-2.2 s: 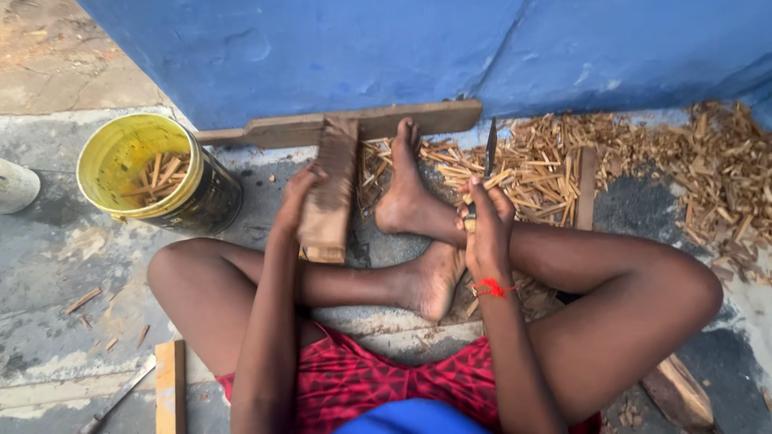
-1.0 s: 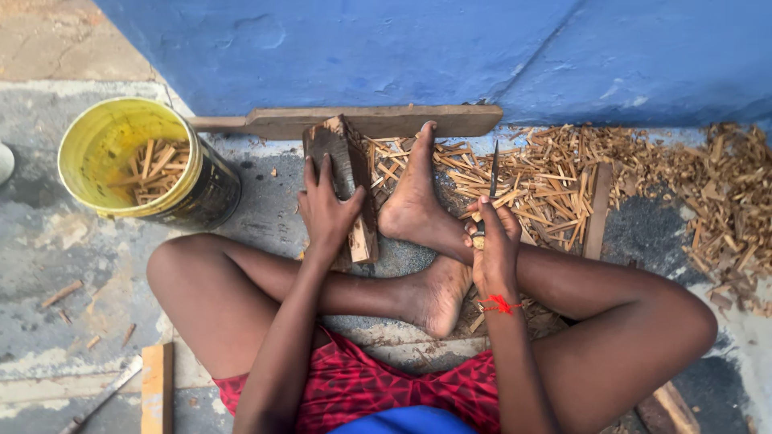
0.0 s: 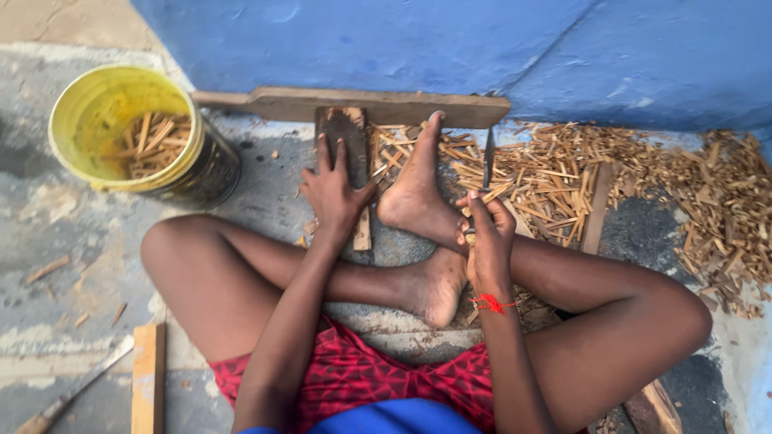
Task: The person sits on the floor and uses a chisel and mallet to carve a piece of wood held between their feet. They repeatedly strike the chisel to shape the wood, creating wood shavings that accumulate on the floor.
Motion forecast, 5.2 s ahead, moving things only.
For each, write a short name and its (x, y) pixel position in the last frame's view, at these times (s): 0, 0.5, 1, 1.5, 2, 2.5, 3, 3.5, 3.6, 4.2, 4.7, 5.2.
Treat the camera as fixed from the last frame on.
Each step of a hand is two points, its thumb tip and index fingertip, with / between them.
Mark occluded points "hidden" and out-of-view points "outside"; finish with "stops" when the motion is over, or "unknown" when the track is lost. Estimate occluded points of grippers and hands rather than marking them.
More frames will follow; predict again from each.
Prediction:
dark notched wooden block: (343, 176) (309, 202) stops
wide chisel with grey handle: (485, 188) (368, 160) (363, 170) (391, 180) (432, 177) (384, 211) (383, 215) (372, 228) (372, 227) (372, 226) (369, 229) (367, 232)
thin wooden peg: (491, 195) (355, 175) (332, 192) (345, 151) (348, 144) (342, 152) (343, 154) (358, 153) stops
left hand: (373, 192)/(340, 144) (311, 188)/(312, 167) (340, 201)/(337, 165) (329, 171)/(322, 151) (352, 162)/(335, 124) (342, 175)/(325, 142) (340, 177)/(337, 155) (345, 200)/(325, 152) (347, 204)/(327, 154) (357, 214)/(357, 181) (361, 207)/(359, 172) (364, 219)/(366, 188)
right hand: (472, 197)/(466, 203) (338, 188)/(348, 185) (332, 191)/(339, 174) (373, 202)/(400, 165) (415, 199)/(436, 168) (387, 238)/(388, 200) (385, 245)/(387, 211) (373, 257)/(378, 220) (374, 257)/(379, 220) (367, 254)/(375, 223) (364, 255)/(371, 224) (362, 262)/(369, 237)

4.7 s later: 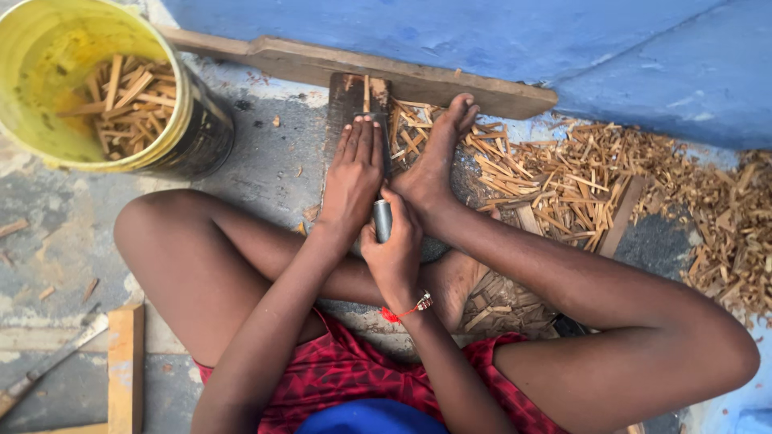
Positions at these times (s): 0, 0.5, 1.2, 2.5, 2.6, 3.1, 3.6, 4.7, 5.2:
wide chisel with grey handle: (379, 190) (376, 193) (374, 155) (386, 193) (385, 190) (380, 189) (378, 185) (374, 154) (411, 159)
left hand: (369, 162)/(371, 121) (372, 177)/(378, 141) (370, 160)/(376, 132) (379, 186)/(393, 147) (378, 183)/(392, 144) (374, 181)/(384, 139) (375, 181)/(382, 139) (352, 135)/(321, 76) (362, 114)/(343, 59)
right hand: (372, 221)/(383, 186) (368, 227)/(379, 201) (369, 193)/(382, 160) (384, 213)/(385, 190) (383, 212)/(383, 189) (375, 215)/(378, 195) (378, 212)/(379, 193) (375, 170)/(377, 147) (422, 177)/(418, 158)

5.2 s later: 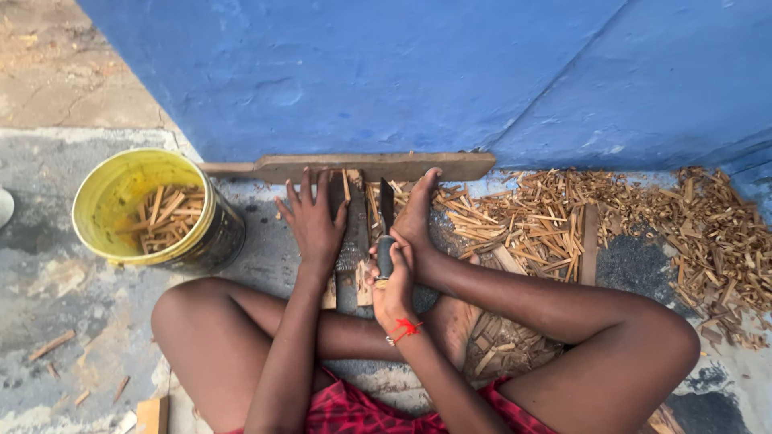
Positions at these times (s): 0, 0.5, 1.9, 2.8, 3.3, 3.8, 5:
wide chisel with grey handle: (386, 231) (381, 243) (367, 260) (364, 252) (383, 253) (377, 253) (367, 267)
left hand: (344, 204)/(324, 169) (342, 206)/(333, 193) (353, 258)/(359, 228) (356, 254)/(362, 220) (337, 231)/(329, 201) (339, 210)/(315, 182) (364, 271)/(359, 229)
right hand: (396, 244)/(392, 231) (389, 256)/(387, 241) (371, 274)/(369, 258) (367, 265)/(367, 246) (388, 265)/(383, 248) (385, 265)/(382, 247) (369, 283)/(368, 269)

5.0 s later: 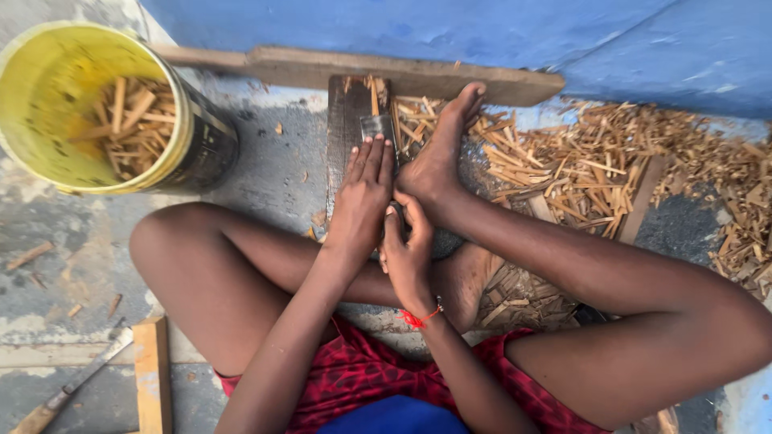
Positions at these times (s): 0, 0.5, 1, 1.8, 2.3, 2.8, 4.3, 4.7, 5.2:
wide chisel with grey handle: (387, 190) (378, 155) (432, 154) (513, 173) (481, 179) (475, 180) hidden (545, 42) (514, 81)
thin wooden peg: (374, 96) hidden hidden hidden (440, 75) (461, 82) hidden hidden hidden
left hand: (382, 194)/(383, 140) (369, 134)/(378, 96) (372, 118)/(376, 88) (425, 63)/(427, 56) (438, 111)/(436, 94) (452, 119)/(461, 112) (383, 121)/(390, 104) (377, 89)/(385, 79) (416, 94)/(420, 80)
right hand: (388, 211)/(387, 192) (382, 167)/(378, 153) (443, 172)/(441, 148) (519, 190)/(521, 165) (488, 193)/(486, 170) (482, 194)/(482, 173) (683, 174)/(691, 143) (560, 92)/(555, 70) (512, 118)/(511, 104)

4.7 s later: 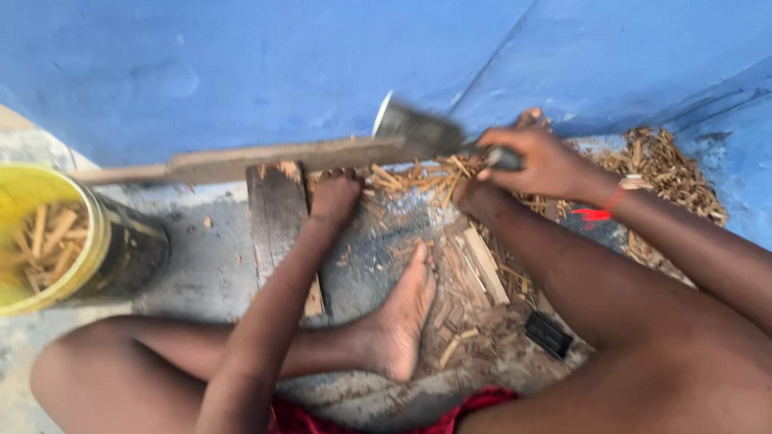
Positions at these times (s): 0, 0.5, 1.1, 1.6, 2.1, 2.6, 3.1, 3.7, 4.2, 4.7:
wide chisel with grey handle: (464, 145) (452, 173) (463, 176) (469, 173) (458, 199) (500, 136) (460, 188) (471, 174) (477, 177) (471, 213)
thin wooden peg: hidden hidden (329, 169) (306, 170) (323, 173) (317, 166) (313, 160) (314, 167) (324, 173) (326, 181)
left hand: (348, 192)/(354, 184) (381, 192)/(382, 180) (325, 181)/(325, 160) (313, 187)/(314, 171) (324, 190)/(325, 176) (319, 189)/(309, 171) (315, 182)/(306, 172) (320, 188)/(303, 169) (325, 195)/(317, 170) (328, 203)/(321, 175)
right hand: (485, 178)/(478, 163) (457, 202)/(454, 191) (470, 204)/(464, 193) (468, 202)/(467, 191) (461, 227)/(457, 215) (499, 173)/(486, 159) (470, 212)/(470, 195) (473, 191)/(470, 191) (483, 192)/(477, 194) (479, 230)/(469, 207)

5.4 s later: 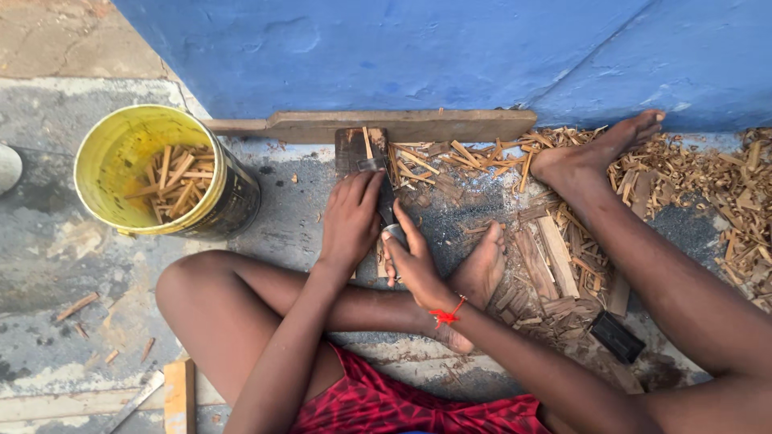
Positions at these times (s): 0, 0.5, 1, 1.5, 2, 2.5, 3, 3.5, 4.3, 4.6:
wide chisel with grey handle: (388, 219) (377, 215) (374, 206) (383, 223) (379, 214) (387, 209) (375, 207) (375, 210) (373, 211) (370, 194)
left hand: (371, 208)/(379, 171) (379, 206)/(388, 165) (381, 197)/(388, 158) (376, 218)/(395, 180) (390, 270)/(406, 233) (401, 264)/(415, 237) (397, 255)/(406, 236) (392, 263)/(397, 248) (391, 256)/(395, 247) (394, 233)/(401, 225)
right hand: (384, 242)/(398, 202) (375, 234)/(390, 202) (370, 223)/(385, 198) (403, 234)/(396, 223) (410, 238)/(407, 229) (414, 231)/(402, 215) (401, 222)/(390, 212) (379, 237)/(377, 228) (380, 243)/(376, 233) (378, 206)/(376, 198)

